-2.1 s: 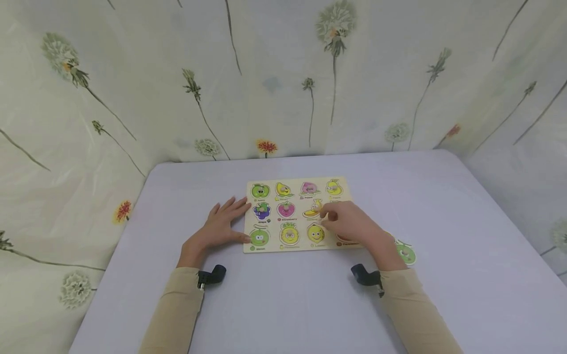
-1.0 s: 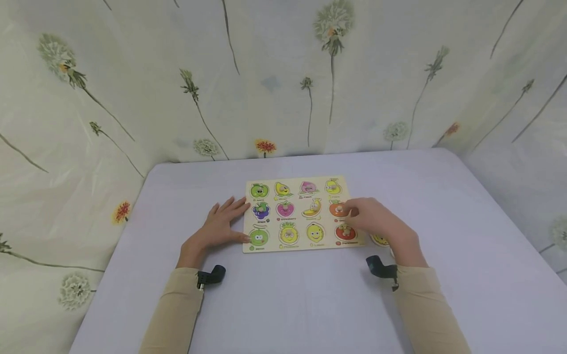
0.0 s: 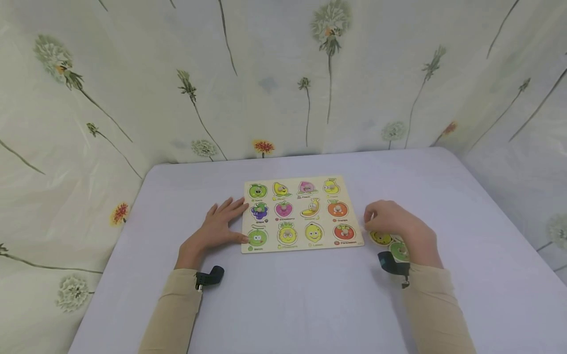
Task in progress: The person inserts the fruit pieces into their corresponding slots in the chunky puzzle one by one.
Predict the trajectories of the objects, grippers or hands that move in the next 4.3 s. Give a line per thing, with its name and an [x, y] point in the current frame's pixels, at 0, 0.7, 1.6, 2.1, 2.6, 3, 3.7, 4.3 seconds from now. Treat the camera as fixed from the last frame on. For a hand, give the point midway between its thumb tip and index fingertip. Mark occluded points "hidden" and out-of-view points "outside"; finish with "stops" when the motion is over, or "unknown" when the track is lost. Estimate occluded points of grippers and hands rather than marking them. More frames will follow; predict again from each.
yellow lemon puzzle piece: [381, 237] [381, 237] [381, 237] [380, 234] [374, 231] [366, 230] [355, 228] [352, 226]
right hand: [372, 225] [386, 234] [388, 233] [387, 230] [379, 227] [373, 227] [365, 225] [362, 223]

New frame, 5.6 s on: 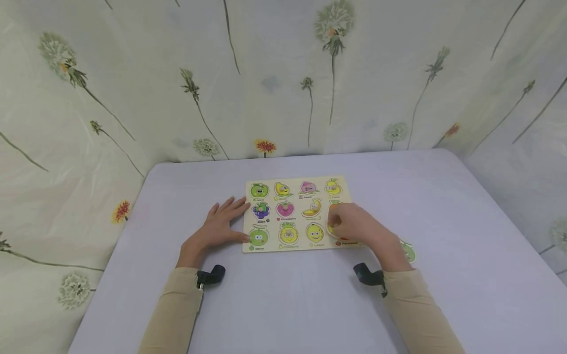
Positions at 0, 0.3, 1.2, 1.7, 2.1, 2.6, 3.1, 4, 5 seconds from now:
yellow lemon puzzle piece: [333, 229] [330, 228] [318, 232] stops
right hand: [342, 226] [339, 226] [330, 229] [325, 231] [324, 231] [324, 232] [324, 231] [322, 231] [333, 224]

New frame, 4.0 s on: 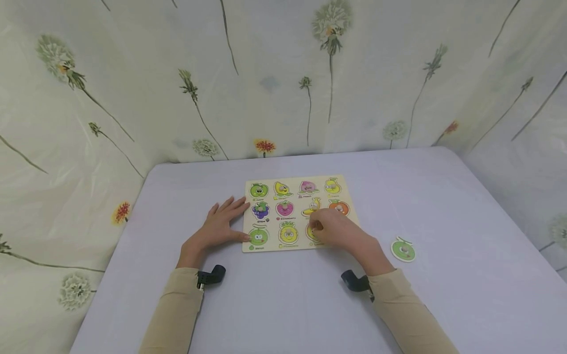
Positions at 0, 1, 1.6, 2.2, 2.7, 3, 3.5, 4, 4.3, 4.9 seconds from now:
right hand: [322, 230] [332, 223] [342, 220] [351, 218] [363, 220] [368, 222] [377, 224] [394, 233] [401, 235] [413, 241]

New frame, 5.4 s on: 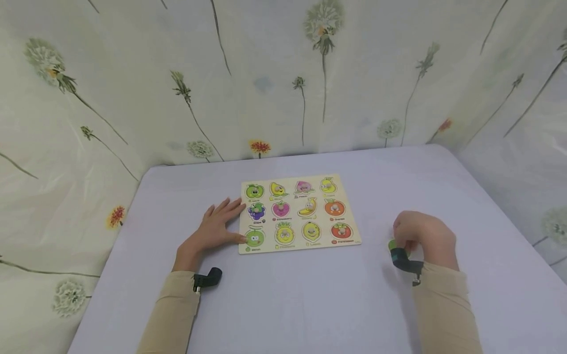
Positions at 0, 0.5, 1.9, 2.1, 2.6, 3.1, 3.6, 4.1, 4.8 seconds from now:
green melon puzzle piece: [398, 246] [397, 243] [387, 230] [382, 229] [369, 226] [361, 226] [350, 228] [344, 229] [333, 227]
right hand: [410, 242] [409, 241] [394, 228] [390, 225] [377, 224] [369, 224] [361, 224] [354, 225] [344, 224]

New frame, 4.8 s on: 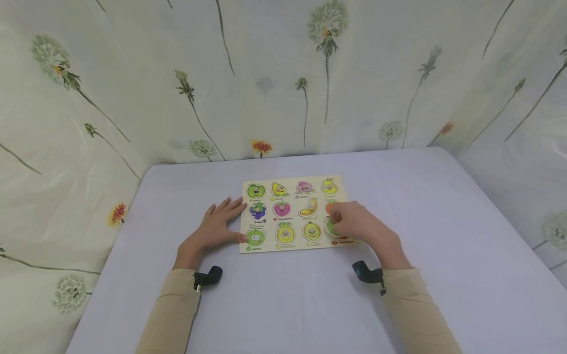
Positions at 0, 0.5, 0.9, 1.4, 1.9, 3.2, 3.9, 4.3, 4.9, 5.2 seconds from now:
green melon puzzle piece: [334, 227] [325, 226] [319, 229] [310, 231] [301, 230] [267, 233] [256, 235] stops
right hand: [345, 225] [333, 225] [328, 226] [320, 228] [311, 229] [278, 231] [269, 232] [266, 232] stops

